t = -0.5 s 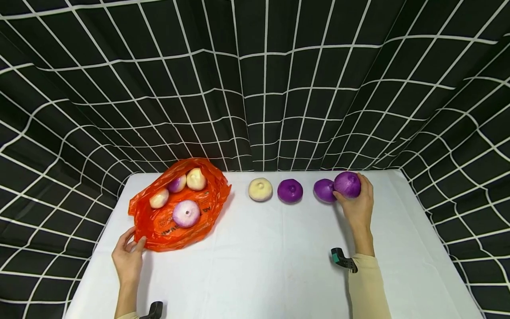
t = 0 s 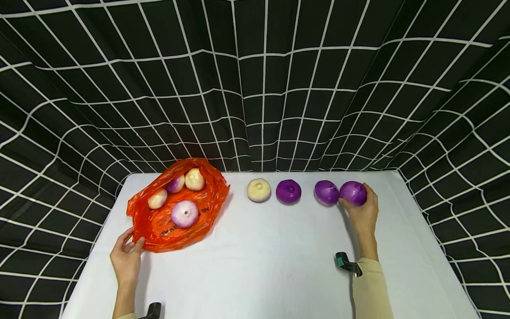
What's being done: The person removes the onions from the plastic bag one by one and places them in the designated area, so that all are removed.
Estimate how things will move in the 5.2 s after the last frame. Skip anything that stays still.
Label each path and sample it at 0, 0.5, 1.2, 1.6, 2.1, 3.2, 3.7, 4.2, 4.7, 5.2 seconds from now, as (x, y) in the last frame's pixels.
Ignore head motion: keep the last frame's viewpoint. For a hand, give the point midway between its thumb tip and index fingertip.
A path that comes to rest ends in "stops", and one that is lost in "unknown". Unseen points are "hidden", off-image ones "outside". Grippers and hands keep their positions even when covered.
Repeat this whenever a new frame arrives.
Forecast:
right hand: (359, 192) (361, 194) (365, 196) (368, 192) (334, 179) (208, 202) (182, 219) (179, 218) (181, 223) (186, 217)

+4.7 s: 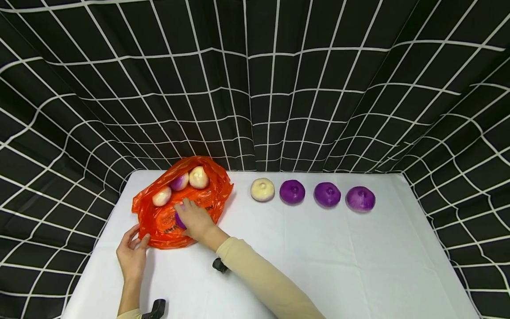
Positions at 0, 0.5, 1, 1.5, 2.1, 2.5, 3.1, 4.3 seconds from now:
purple onion with pale base: (186, 217) (195, 211) (196, 211) (195, 210) (192, 198) (196, 193) (224, 179) (253, 210)
right hand: (185, 220) (189, 215) (194, 214) (194, 214) (192, 201) (197, 194) (225, 180) (255, 210)

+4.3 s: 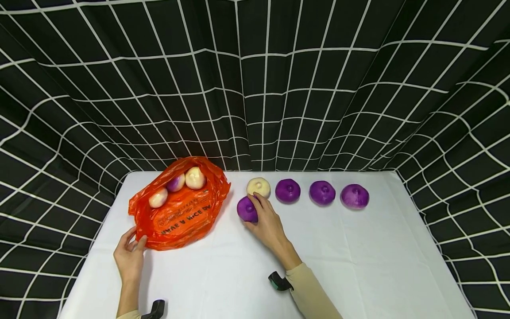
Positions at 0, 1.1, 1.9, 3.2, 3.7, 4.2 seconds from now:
right hand: (251, 209) (254, 216) (242, 193) (200, 180) (200, 182) (197, 186)

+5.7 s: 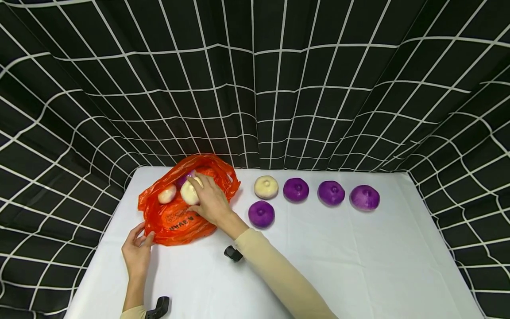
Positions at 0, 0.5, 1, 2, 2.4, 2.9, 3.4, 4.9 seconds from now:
cream-white onion: (192, 191) (211, 188) (241, 186) (291, 212) (294, 218) stops
right hand: (193, 193) (213, 189) (242, 187) (293, 211) (295, 218) (297, 218) (288, 200) (191, 188)

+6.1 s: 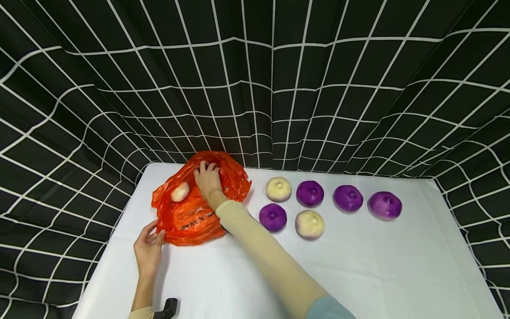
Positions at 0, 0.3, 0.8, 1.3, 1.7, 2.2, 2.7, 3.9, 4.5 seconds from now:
cream-white onion with purple base: hidden hidden hidden (202, 186) (211, 186) (230, 184) (256, 187) (326, 198) (352, 221)
right hand: (205, 175) (205, 178) (207, 185) (206, 190) (212, 190) (227, 185) (251, 190) (324, 195) (352, 218)

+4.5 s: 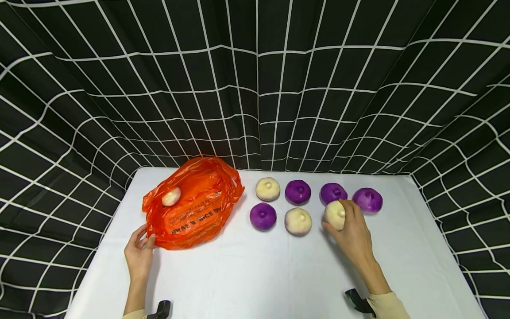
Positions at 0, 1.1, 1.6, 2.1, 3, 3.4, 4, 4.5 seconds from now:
cream-white onion with purple base: (337, 215) (335, 227) stops
right hand: (337, 212) (335, 224) (337, 220) (334, 221) (264, 201) (224, 194) (193, 199) (179, 200)

